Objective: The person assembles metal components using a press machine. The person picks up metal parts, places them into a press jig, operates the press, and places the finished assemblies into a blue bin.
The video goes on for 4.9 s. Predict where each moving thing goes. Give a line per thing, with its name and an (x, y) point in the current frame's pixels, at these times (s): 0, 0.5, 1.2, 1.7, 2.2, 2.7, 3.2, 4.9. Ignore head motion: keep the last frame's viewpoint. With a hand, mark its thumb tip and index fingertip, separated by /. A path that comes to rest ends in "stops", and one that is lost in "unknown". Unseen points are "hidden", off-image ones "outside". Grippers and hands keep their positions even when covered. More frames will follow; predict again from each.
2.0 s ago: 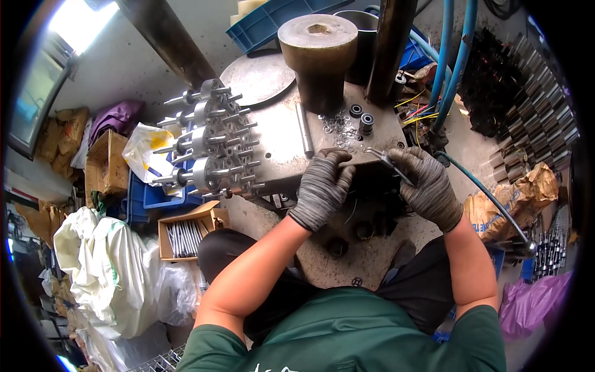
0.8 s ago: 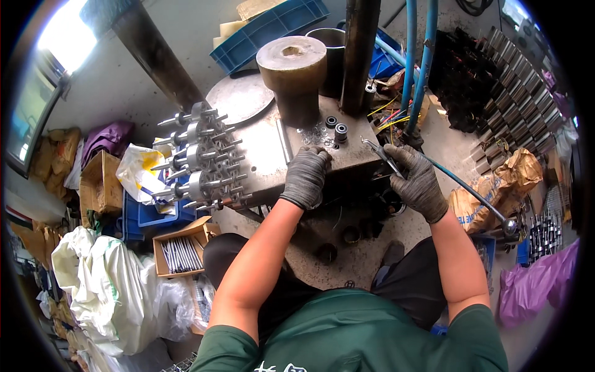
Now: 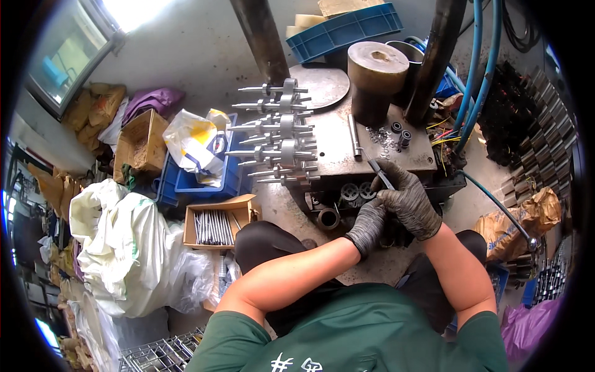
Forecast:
metal circlip pliers: (381, 175) (338, 195) (337, 193) (334, 197) (418, 154) (420, 139) stops
left hand: (389, 200)/(394, 201) (381, 237)/(384, 231) (380, 237)/(383, 231) (374, 238)/(375, 231) (385, 224)/(387, 216) (373, 188)/(373, 185) (361, 184)/(369, 180) (390, 197)/(403, 177)
right hand: (382, 198)/(373, 165) (344, 215)/(335, 190) (340, 212)/(331, 189) (332, 215)/(331, 191) (410, 169)/(416, 151) (419, 148)/(427, 132) (370, 192)/(371, 187) (386, 181)/(377, 176)

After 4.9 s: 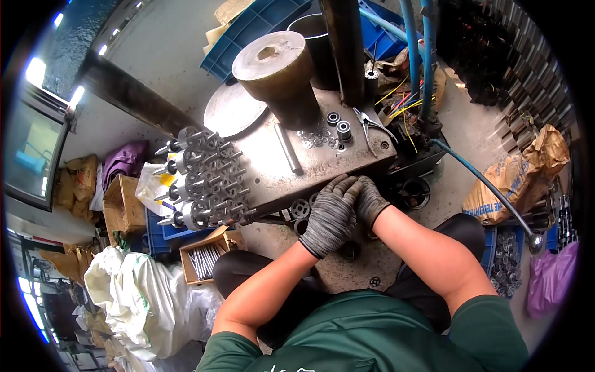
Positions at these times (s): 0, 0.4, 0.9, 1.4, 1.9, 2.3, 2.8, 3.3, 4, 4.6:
metal circlip pliers: (368, 126) (368, 126) (368, 126) (368, 126) (375, 121) (371, 113) (380, 74) (329, 122) (314, 164) (315, 172)
left hand: (346, 202)/(355, 176) (343, 164)/(339, 141) (343, 199)/(346, 183) (303, 195)/(313, 186) (290, 218)/(296, 208) (292, 208)/(299, 202) (294, 196)/(297, 194) (291, 168)/(298, 164) (284, 179)/(289, 175) (275, 178)/(276, 172)
right hand: (346, 178)/(334, 175) (345, 177)/(330, 179) (343, 191)/(339, 190) (323, 203)/(313, 200) (372, 116)/(383, 103) (365, 123)/(381, 108) (395, 65)/(380, 68) (345, 133)/(325, 139) (328, 192)/(307, 149) (333, 193)/(306, 157)

